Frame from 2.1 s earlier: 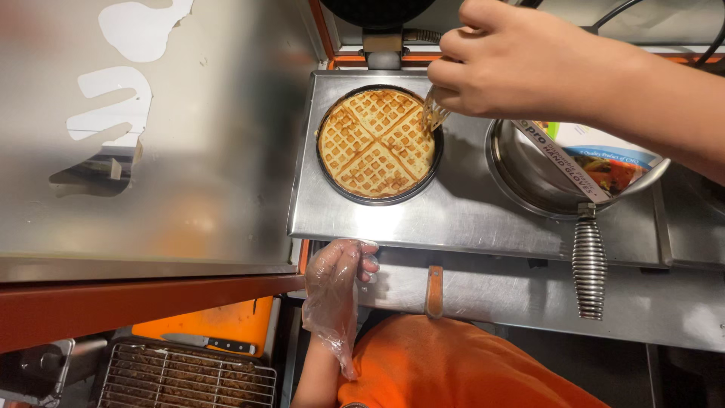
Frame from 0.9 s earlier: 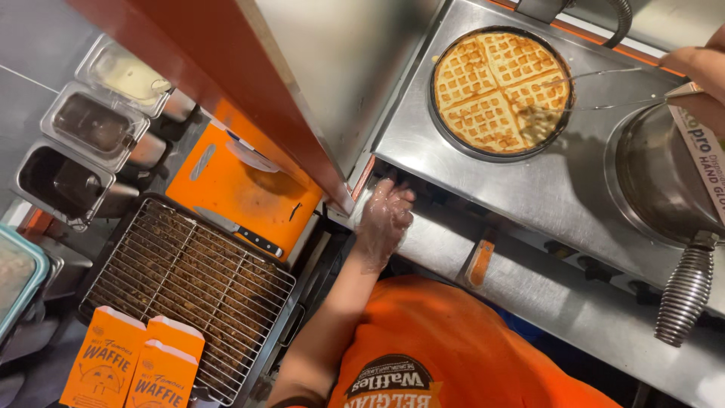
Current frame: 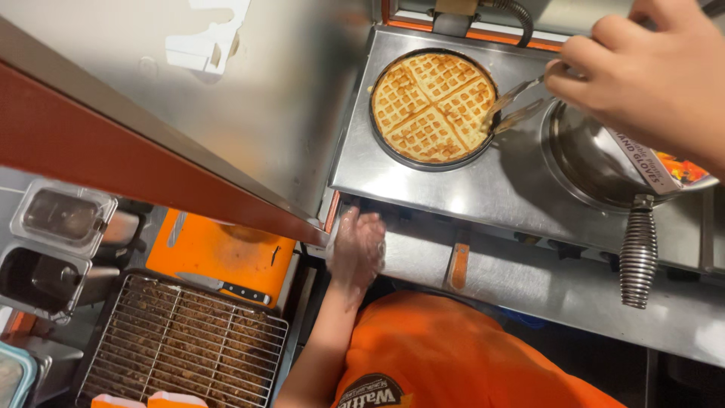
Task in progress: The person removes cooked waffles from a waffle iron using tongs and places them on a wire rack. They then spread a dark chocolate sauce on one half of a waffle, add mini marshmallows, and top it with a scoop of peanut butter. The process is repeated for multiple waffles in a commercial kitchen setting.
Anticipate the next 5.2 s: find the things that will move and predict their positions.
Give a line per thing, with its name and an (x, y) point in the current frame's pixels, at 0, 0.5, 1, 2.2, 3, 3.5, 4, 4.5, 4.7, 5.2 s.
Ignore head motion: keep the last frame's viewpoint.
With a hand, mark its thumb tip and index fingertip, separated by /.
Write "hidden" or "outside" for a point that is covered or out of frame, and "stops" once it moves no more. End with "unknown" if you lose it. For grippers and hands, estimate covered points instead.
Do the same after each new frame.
metal tongs: (523, 100) (514, 85) (515, 72) outside (531, 11) (500, 17) (475, 72) (480, 38) (462, 46) outside
round golden waffle: (433, 107) (433, 107) (432, 90) (418, 63) (431, 55) (444, 46) (446, 62) (450, 47) (454, 46) outside
left hand: (358, 208)/(378, 222) (394, 216)/(399, 238) (447, 130)/(438, 139) (489, 75)/(463, 84) (449, 77)/(439, 76) (461, 71)/(431, 29) (448, 72)/(431, 68) (420, 17)/(420, 14) (453, 1)/outside (429, 11)/(435, 5)
right hand: (588, 78)/(575, 71) (553, 63)/(540, 54) (564, 54)/(572, 53) outside outside (548, 8)/outside (493, 85)/(500, 69) (512, 58)/(520, 30) (476, 56)/(494, 37) outside

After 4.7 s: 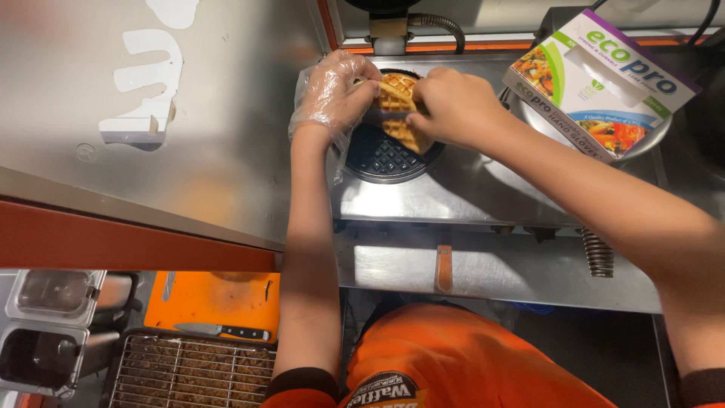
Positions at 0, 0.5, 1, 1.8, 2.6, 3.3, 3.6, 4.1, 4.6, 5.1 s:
metal tongs: (397, 114) outside (447, 326) outside (244, 348) (245, 355) (248, 350) (244, 350) (248, 345) (223, 389)
round golden waffle: (399, 109) (443, 24) (343, 313) outside (207, 406) outside outside outside outside outside
left hand: (377, 83)/(375, 77) (359, 93)/(367, 85) (297, 304)/(340, 264) outside (185, 366)/(187, 347) (187, 378)/(191, 368) (182, 374)/(186, 363) (199, 382)/(205, 358) (168, 391)/(165, 359) outside
right hand: (409, 122)/(423, 103) (497, 11)/(507, 9) (455, 346)/(436, 314) outside (267, 357)/(261, 336) (265, 360)/(258, 343) (269, 357)/(263, 338) (267, 359)/(261, 340) (267, 355)/(264, 333) (242, 389)/(232, 368)

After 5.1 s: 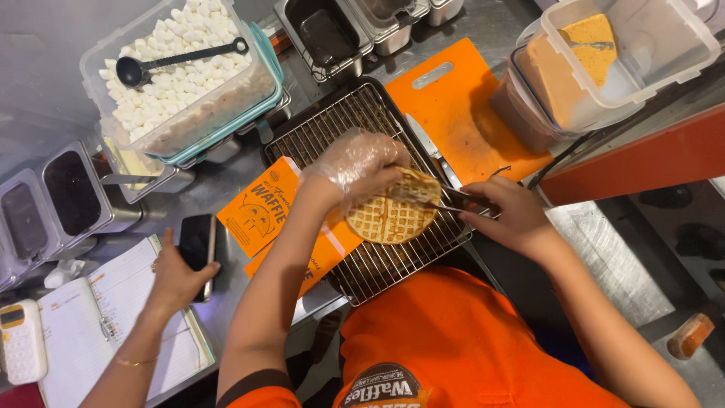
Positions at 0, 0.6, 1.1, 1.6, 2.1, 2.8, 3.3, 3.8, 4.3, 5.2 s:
metal tongs: (444, 199) (417, 134) (468, 97) (432, 217) (492, 108) (399, 223) (385, 233) (368, 201) (400, 227) (467, 114)
round golden waffle: (392, 206) (422, 110) (473, 69) (382, 199) (494, 99) (374, 243) (369, 257) (357, 215) (371, 220) (468, 78)
left hand: (401, 173)/(403, 170) (247, 204)/(246, 188) (275, 199)/(269, 180) (359, 197)/(356, 186) (295, 186)/(300, 177) (268, 206)/(272, 191) (269, 207)/(273, 193) (313, 193)/(297, 168) (356, 229)/(354, 212) (248, 206)/(251, 190)
right hand: (464, 216)/(465, 192) (456, 157)/(464, 155) (489, 138)/(501, 141) (457, 231)/(453, 205) (509, 145)/(521, 135) (434, 227)/(435, 208) (426, 232)/(428, 215) (407, 217)/(415, 206) (409, 233)/(403, 211) (484, 146)/(501, 152)

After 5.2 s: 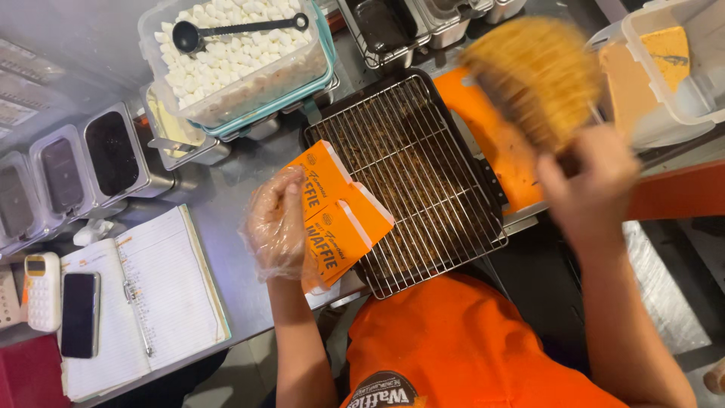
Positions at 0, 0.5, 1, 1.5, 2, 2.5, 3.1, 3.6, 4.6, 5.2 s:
metal tongs: (527, 119) (498, 148) (526, 136) (509, 148) (439, 218) (443, 183) (425, 214) (441, 159) outside outside
round golden waffle: (535, 82) (495, 120) (532, 108) (507, 125) (435, 200) (444, 161) (424, 228) (426, 162) (516, 183) hidden
orange paper waffle sleeve: (317, 176) (313, 183) (280, 168) (278, 172) (278, 172) (278, 172) (278, 172) (278, 172) hidden hidden
stacked orange paper waffle sleeves: (342, 232) (342, 232) (342, 232) (316, 246) (277, 237) (275, 246) (275, 246) (275, 246) hidden hidden
left hand: (292, 188)/(297, 172) (306, 175)/(295, 151) (258, 156)/(248, 140) (295, 236)/(287, 227) (289, 192)/(279, 179) (296, 168)/(300, 153) (316, 174)/(319, 157) (369, 173)/(343, 144) (675, 272)/(713, 256) outside
right hand: (541, 154)/(559, 163) (523, 177)/(542, 168) (552, 173)/(570, 168) (537, 175)/(551, 165) (479, 236)/(481, 218) (475, 198)/(484, 187) (468, 219)/(474, 205) (464, 184)/(473, 179) outside outside

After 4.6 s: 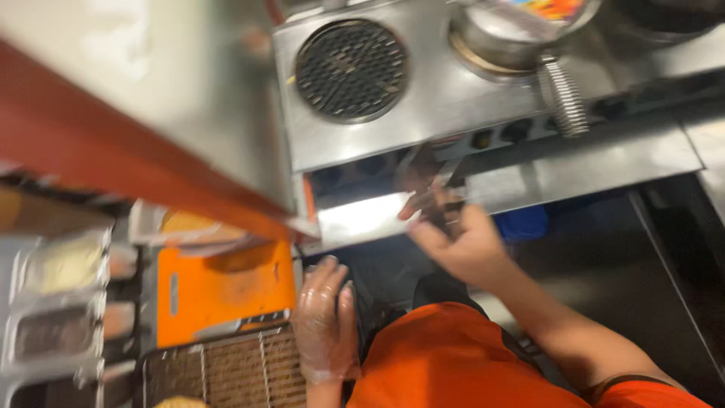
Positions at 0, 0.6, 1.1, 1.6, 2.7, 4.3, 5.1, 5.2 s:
metal tongs: (436, 193) outside outside hidden outside outside outside outside
waffle iron lid with black handle: (671, 11) (671, 11) outside hidden hidden hidden hidden hidden
left hand: (345, 290)/(340, 269) (713, 125)/outside (697, 81)/(717, 63) (685, 59)/(678, 53) outside outside outside outside
right hand: (415, 229)/(410, 222) outside outside unknown

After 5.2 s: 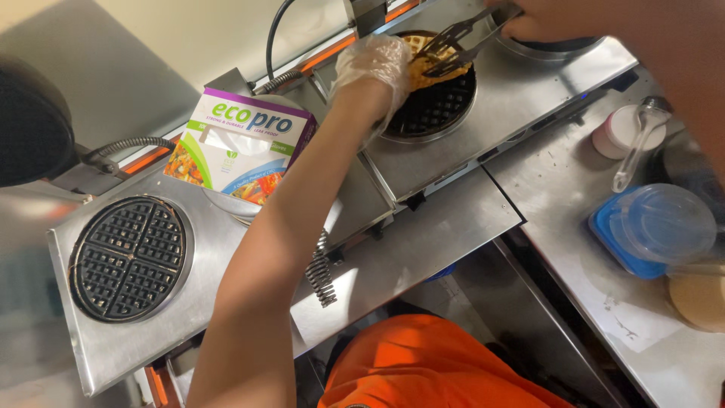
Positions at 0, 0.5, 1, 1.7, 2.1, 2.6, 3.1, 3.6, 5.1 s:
metal tongs: (464, 41) (471, 81) (415, 133) (476, 23) outside outside outside outside outside
round golden waffle: (433, 61) (419, 90) (394, 115) (365, 103) (365, 103) (365, 103) (365, 103) hidden hidden
waffle iron lid with black handle: hidden hidden hidden (251, 26) (251, 26) outside outside (324, 113) hidden
left hand: (396, 76)/(398, 69) (347, 143)/(360, 123) (353, 152)/(332, 155) outside/(135, 394) outside outside outside outside outside
right hand: (514, 32)/(509, 9) (508, 71)/(501, 55) (452, 109)/(455, 111) (448, 61)/(428, 24) outside (276, 35)/(274, 6) outside (442, 240)/(489, 200) outside

